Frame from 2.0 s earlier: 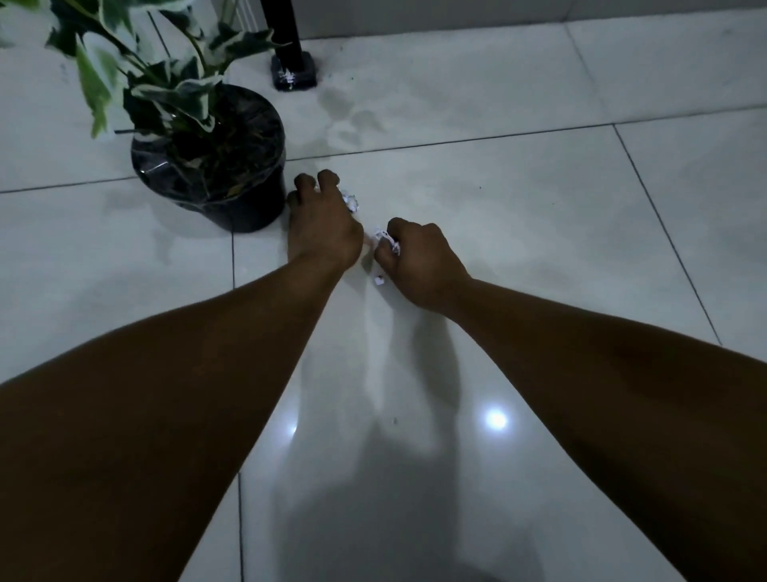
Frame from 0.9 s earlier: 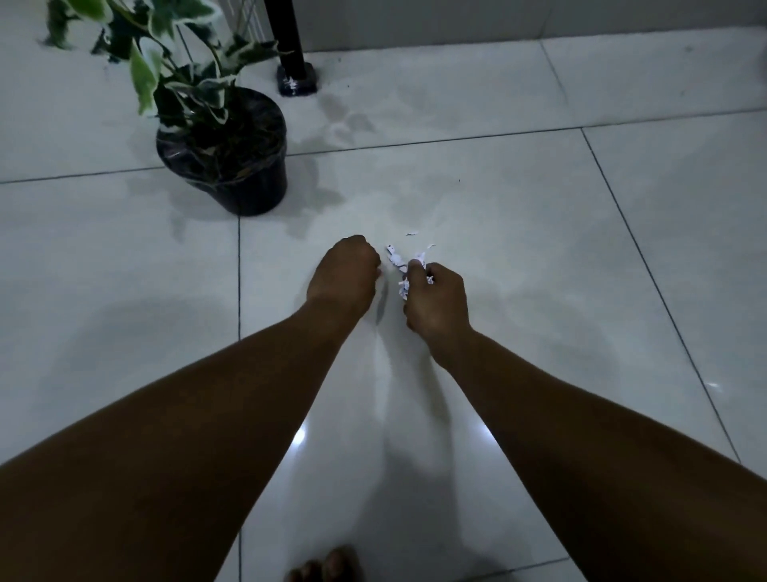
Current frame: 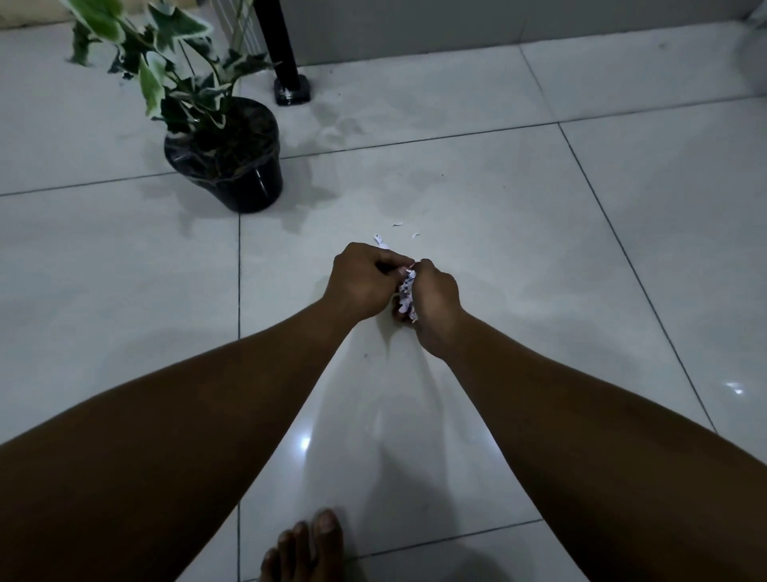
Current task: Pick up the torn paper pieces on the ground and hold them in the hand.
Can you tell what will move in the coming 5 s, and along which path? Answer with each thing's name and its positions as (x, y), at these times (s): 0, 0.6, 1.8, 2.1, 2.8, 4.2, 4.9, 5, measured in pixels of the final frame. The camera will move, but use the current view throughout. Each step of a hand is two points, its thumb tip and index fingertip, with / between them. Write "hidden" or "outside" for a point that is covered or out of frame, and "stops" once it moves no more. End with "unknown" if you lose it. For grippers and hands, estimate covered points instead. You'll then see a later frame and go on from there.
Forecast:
torn white paper pieces: (406, 295) (399, 291) (406, 276) (409, 276) (401, 284) (413, 287) (421, 293) (420, 294)
left hand: (402, 272)/(409, 262) (394, 281)/(399, 272) (397, 254)/(388, 249) (388, 248)/(387, 247) (403, 272)/(405, 268) (406, 223)/(403, 225) (421, 233)/(420, 231) (416, 236)/(421, 232)
right hand: (416, 275)/(402, 283) (394, 266)/(396, 280) (422, 252)/(399, 268) (429, 254)/(402, 267) (412, 253)/(393, 278) (427, 260)/(412, 295) (434, 264)/(416, 296) (434, 263)/(415, 294)

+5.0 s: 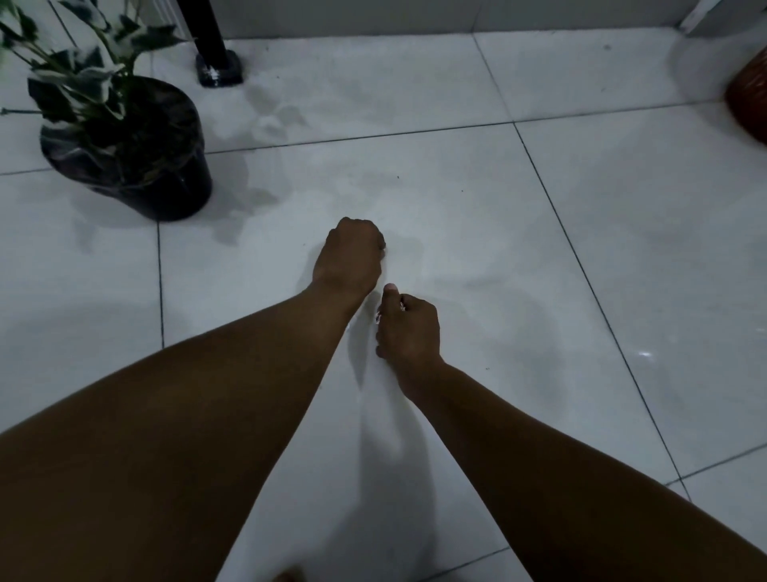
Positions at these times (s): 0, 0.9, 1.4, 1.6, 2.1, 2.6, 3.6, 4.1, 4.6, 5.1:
torn white paper pieces: (379, 316) hidden hidden hidden (374, 324) (363, 326) (383, 333) (384, 328) (369, 333) (361, 339)
left hand: (372, 248)/(377, 242) (370, 315)/(379, 287) (342, 258)/(342, 244) (364, 247)/(356, 233) (364, 269)/(367, 270) (365, 311)/(365, 304) (355, 323)/(351, 316) (382, 313)/(382, 317) (365, 331)/(356, 320) (315, 392)/(320, 377)
right hand: (393, 282)/(373, 316) (388, 290)/(367, 316) (380, 278)/(365, 309) (373, 282)/(357, 316) (392, 277)/(373, 314) (379, 281)/(356, 309) (403, 287)/(386, 321) (401, 288)/(378, 315) (380, 288)/(365, 320) (373, 296)/(364, 325)

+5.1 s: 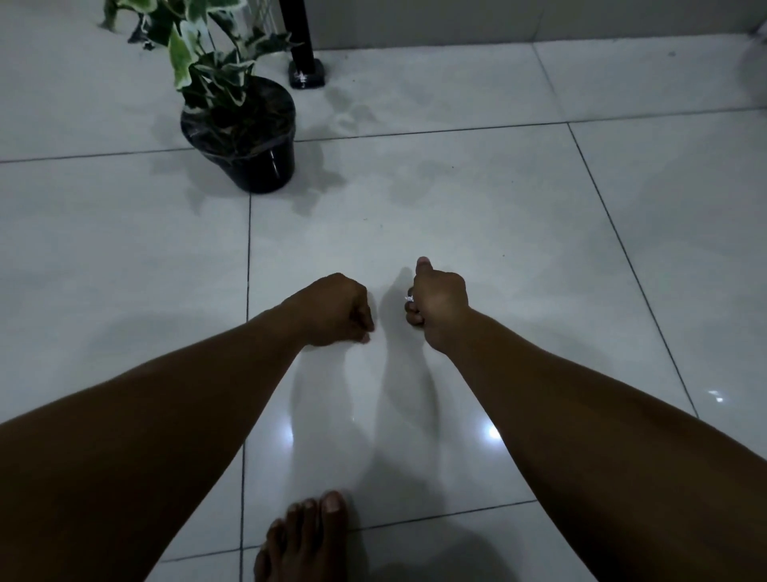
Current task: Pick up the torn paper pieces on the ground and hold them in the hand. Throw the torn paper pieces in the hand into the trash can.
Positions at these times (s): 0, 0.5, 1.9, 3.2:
left hand: (368, 339)/(372, 328) (385, 313)/(381, 314) (394, 255)/(380, 254) unknown
right hand: (424, 263)/(414, 287) (435, 267)/(423, 292) (420, 240)/(424, 277) unknown

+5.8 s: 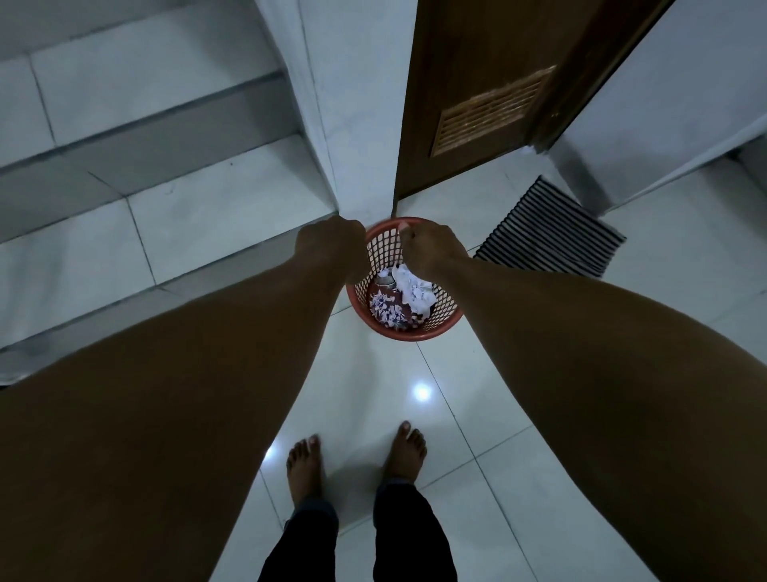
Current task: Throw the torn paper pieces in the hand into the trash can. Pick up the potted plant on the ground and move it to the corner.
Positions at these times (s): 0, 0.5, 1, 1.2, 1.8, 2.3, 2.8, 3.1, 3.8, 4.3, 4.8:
right hand: (406, 221)/(414, 235) (388, 220)/(408, 232) (381, 276)/(372, 257) (355, 251)/(378, 236) unknown

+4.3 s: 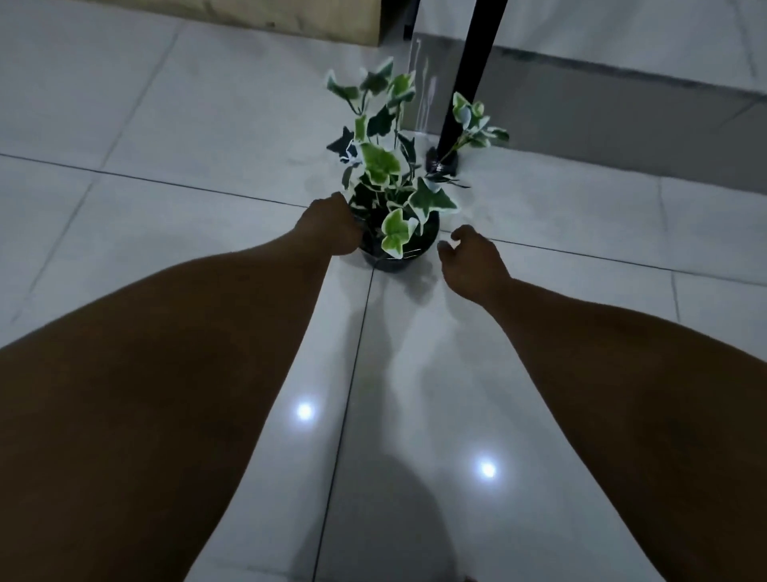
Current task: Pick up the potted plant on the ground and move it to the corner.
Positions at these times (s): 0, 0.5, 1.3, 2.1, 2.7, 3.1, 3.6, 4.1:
left hand: (358, 226)/(340, 214) (368, 214)/(368, 224) unknown
right hand: (441, 244)/(453, 241) (420, 216)/(421, 223) unknown

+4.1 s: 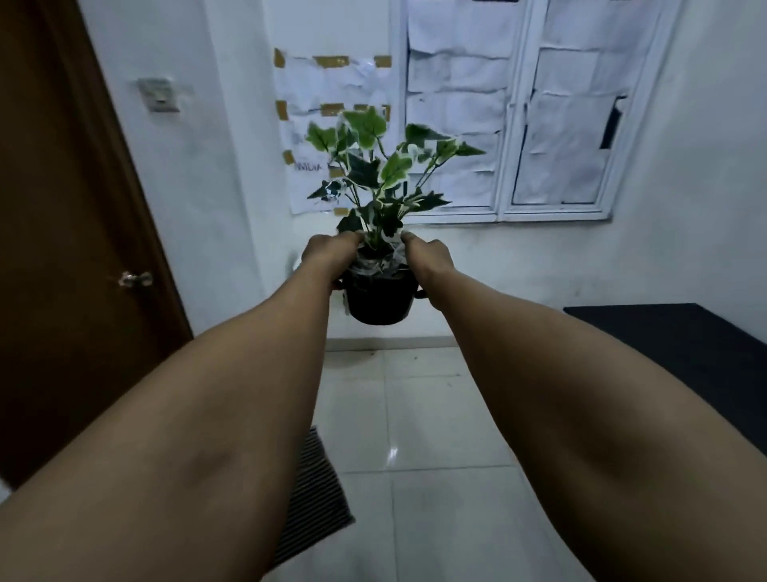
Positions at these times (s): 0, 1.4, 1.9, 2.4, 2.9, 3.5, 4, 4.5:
ivy plant in black pot: (379, 224) (492, 194) (529, 191) (561, 205) (586, 242) (580, 324) (574, 337) (569, 349)
left hand: (362, 236)/(350, 250) (486, 195)/(479, 203) (522, 191)/(517, 200) (551, 203)/(548, 211) (576, 242)/(574, 248) (571, 325)/(569, 327) unknown
right hand: (401, 232)/(417, 249) (500, 197)/(508, 208) (535, 195)/(542, 206) (560, 211)/(568, 220) (583, 247)/(591, 257) (576, 327)/(581, 335) unknown

